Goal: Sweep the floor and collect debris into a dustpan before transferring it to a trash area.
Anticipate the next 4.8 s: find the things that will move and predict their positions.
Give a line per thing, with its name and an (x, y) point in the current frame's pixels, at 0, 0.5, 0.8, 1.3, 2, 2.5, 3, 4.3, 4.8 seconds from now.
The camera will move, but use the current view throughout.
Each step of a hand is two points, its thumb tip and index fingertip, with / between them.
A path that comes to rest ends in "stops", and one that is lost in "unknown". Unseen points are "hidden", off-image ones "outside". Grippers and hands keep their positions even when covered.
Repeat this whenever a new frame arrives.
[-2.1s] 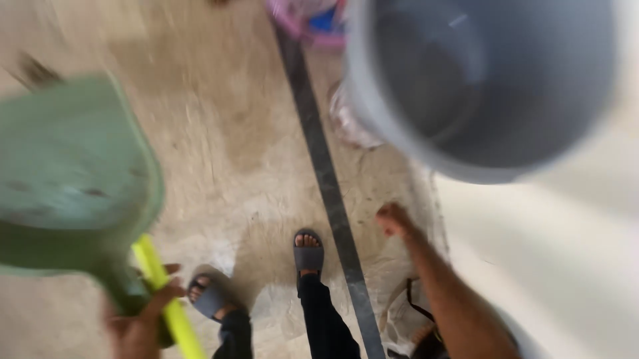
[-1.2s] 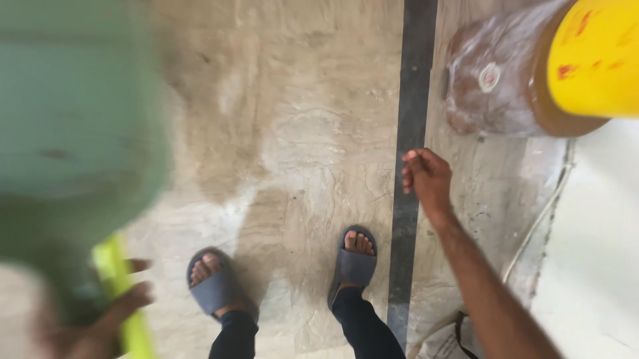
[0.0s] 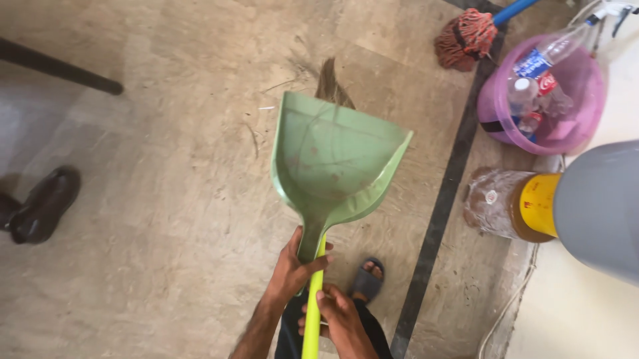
green plastic dustpan: (334, 162) (259, 172) (230, 193) (232, 173) (231, 168) (225, 194) (224, 194) (215, 226) (216, 222)
straw broom with yellow handle: (319, 254) (376, 121) (419, 70) (338, 99) (275, 194) (353, 155) (313, 187) (298, 212) (318, 212)
wide white paper strip: (290, 119) (290, 119) (290, 119) (290, 119) (235, 179) (232, 202) (232, 202) (219, 246) (222, 255)
short white paper strip: (267, 108) (267, 108) (267, 108) (267, 108) (267, 108) (267, 108) (267, 108) (195, 222) (194, 226)
left hand: (329, 260)/(319, 235) (255, 251)/(244, 230) (226, 254)/(214, 249) (226, 209)/(215, 203) (226, 206)/(214, 198) (218, 235)/(205, 223) (216, 232)/(204, 224) (207, 266)/(197, 257) (209, 266)/(197, 257)
right hand: (321, 294)/(313, 293) (393, 244)/(389, 247) (423, 158)/(422, 158) (375, 154)/(378, 138) (341, 242)/(333, 221) (388, 228)/(394, 209) (357, 247)/(358, 230) (354, 268)/(351, 248) unknown

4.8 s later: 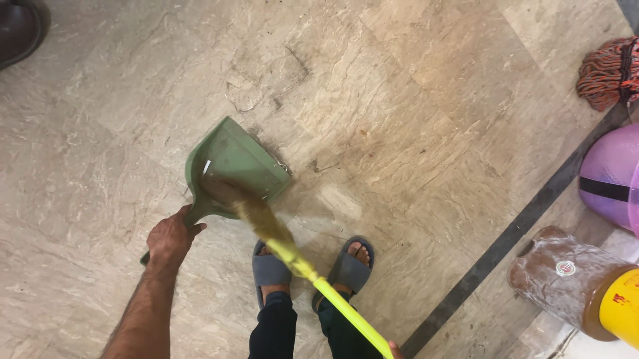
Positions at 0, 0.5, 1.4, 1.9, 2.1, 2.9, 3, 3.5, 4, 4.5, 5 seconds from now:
green plastic dustpan: (233, 170) (229, 204) (225, 204) (230, 208) (230, 208) (231, 208) (231, 209) (229, 210) (241, 215) (271, 235) (285, 234)
straw broom with yellow handle: (376, 210) (399, 217) (389, 145) (381, 93) (343, 145) (430, 212) (422, 209) (330, 259) (415, 236) (386, 208) (386, 208)
wide white paper strip: (224, 216) (223, 230) (227, 237) (232, 238) (233, 239) (232, 238) (232, 239) (233, 238) (243, 245) (266, 263) (276, 267)
short white paper strip: (207, 167) (213, 190) (201, 217) (200, 188) (200, 189) (173, 209) (169, 213) stops
small brown lump: hidden hidden hidden (230, 228) (231, 227) (229, 225) (230, 225) (232, 222) (243, 224) (271, 239) (195, 231)
left hand: (204, 225)/(191, 207) (201, 258)/(186, 237) (209, 262)/(196, 251) (212, 264)/(198, 251) (211, 264)/(199, 251) (211, 264)/(199, 249) (209, 264)/(198, 248) (212, 266)/(198, 249) (221, 277)/(205, 256) (238, 294)/(226, 272) (249, 305)/(242, 277)

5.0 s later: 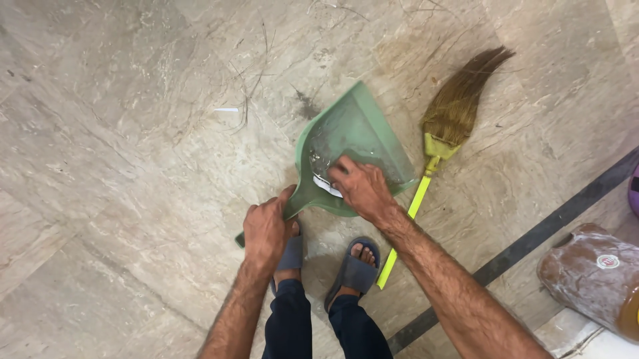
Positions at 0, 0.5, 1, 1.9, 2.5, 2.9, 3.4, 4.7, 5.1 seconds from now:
green plastic dustpan: (347, 148) (337, 153) (311, 186) (231, 190) (246, 148) (167, 181) (174, 187) (208, 190) (221, 191)
wide white paper strip: (326, 186) (326, 190) (301, 205) (229, 217) (247, 178) (180, 209) (186, 213) (218, 219) (229, 218)
short white paper strip: (226, 110) (226, 110) (226, 110) (226, 110) (226, 110) (226, 110) (223, 116) (222, 195) (231, 195)
small brown lump: (242, 148) (156, 114) (41, 70) stops
left hand: (295, 215)/(294, 185) (293, 217)/(287, 188) (265, 229)/(267, 204) (205, 244)/(193, 228) (226, 208)/(210, 192) (168, 243)/(148, 237) (176, 248)/(156, 243) (206, 253)/(187, 245) (218, 250)/(198, 243)
right hand: (335, 183)/(331, 175) (327, 152)/(337, 163) (263, 107)/(266, 101) (304, 124)/(299, 119) (334, 134)/(334, 129) (239, 127)/(242, 120) (237, 125)/(238, 119) (334, 172)/(336, 167) (301, 191)/(304, 191)

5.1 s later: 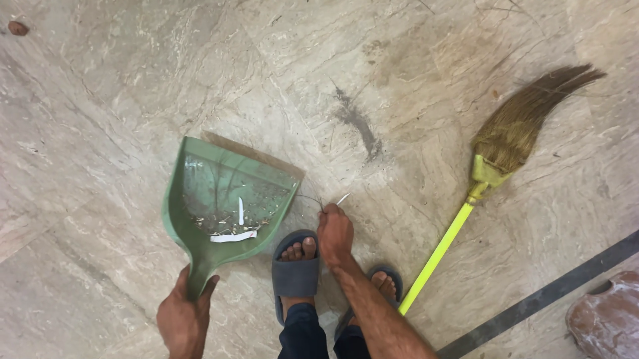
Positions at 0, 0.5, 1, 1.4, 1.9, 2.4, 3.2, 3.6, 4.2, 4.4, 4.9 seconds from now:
green plastic dustpan: (228, 202) (247, 207) (353, 183) (368, 15) outside outside outside outside (303, 2) outside (264, 21)
straw broom with yellow handle: (475, 194) (475, 194) (475, 194) (475, 194) (475, 194) (475, 194) (475, 194) (475, 194) (496, 197) (550, 210) (503, 280)
wide white paper strip: (234, 236) (245, 243) (343, 245) (348, 84) (290, 36) (271, 43) (339, 36) (361, 5) (287, 50) (301, 45) (251, 85)
short white paper strip: (241, 210) (258, 218) (371, 207) (379, 41) (308, 12) (286, 17) (361, 10) outside (306, 29) (322, 18) (276, 47)
left hand: (217, 277)/(194, 264) (221, 286)/(201, 264) (281, 299)/(266, 250) (284, 128)/(257, 80) (255, 60)/(230, 35) (239, 63)/(212, 43) (301, 59)/(285, 29) (319, 31)/outside (250, 68)/(231, 38) (255, 68)/(234, 32) (194, 129)/(160, 82)
right hand: (322, 213)/(325, 212) (349, 194)/(350, 194) (477, 200)/(467, 210) (582, 65)/(570, 70) (513, 39)/(529, 13) (425, 3)/outside outside (533, 105)/(533, 104) (473, 227)/(487, 233) (539, 255)/(538, 281) outside

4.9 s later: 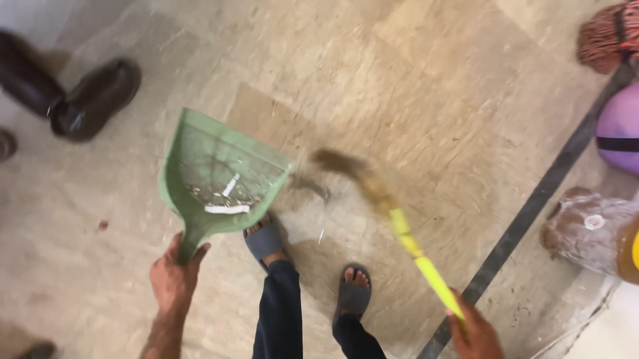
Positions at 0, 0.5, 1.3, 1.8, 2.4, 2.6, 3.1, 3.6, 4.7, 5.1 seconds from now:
green plastic dustpan: (220, 177) (196, 228) (179, 248) (280, 199) (288, 178) (279, 185) (260, 205) stops
straw broom with yellow handle: (412, 247) (387, 220) (369, 182) (419, 184) (393, 197) (391, 203) (377, 221) (340, 249) (325, 253) (344, 283)
wide white paper strip: (227, 208) (214, 259) (188, 278) (272, 222) (283, 202) (275, 212) (259, 230) (259, 229) (257, 230) (254, 224)
short white paper strip: (231, 184) (211, 234) (190, 254) (281, 207) (288, 188) (283, 194) (267, 210) (263, 215) (262, 216) hidden
left hand: (209, 245)/(186, 230) (205, 301)/(183, 294) (172, 321)/(151, 309) (255, 239)/(246, 227) (256, 218)/(254, 209) (246, 231)/(244, 219) (233, 249)/(230, 240) (232, 244)/(230, 237) (228, 249)/(226, 239) (234, 249)/(229, 241)
right hand: (451, 311)/(454, 290) (414, 277)/(416, 256) (396, 242)/(402, 222) (431, 239)/(440, 221) (413, 256)/(417, 237) (407, 258)/(412, 239) (399, 278)/(402, 258) (375, 302)/(375, 278) (357, 305)/(357, 281) (390, 336)/(383, 316)

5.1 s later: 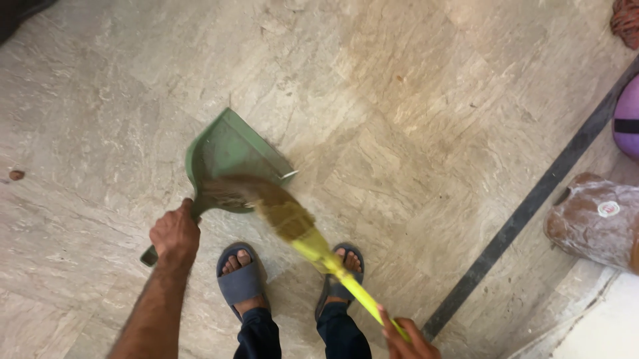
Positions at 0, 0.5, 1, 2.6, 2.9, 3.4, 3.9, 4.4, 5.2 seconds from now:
green plastic dustpan: (235, 163) (212, 146) (205, 138) hidden hidden hidden hidden hidden outside
straw broom with yellow handle: (334, 266) (373, 51) (311, 178) hidden hidden hidden hidden outside outside
wide white paper strip: (224, 190) (219, 178) (213, 170) hidden hidden hidden hidden hidden hidden
left hand: (195, 219)/(188, 208) (195, 207)/(179, 198) (188, 196)/(172, 187) unknown
right hand: (389, 332)/(381, 307) (395, 126)/(402, 99) (367, 225)/(360, 203) unknown

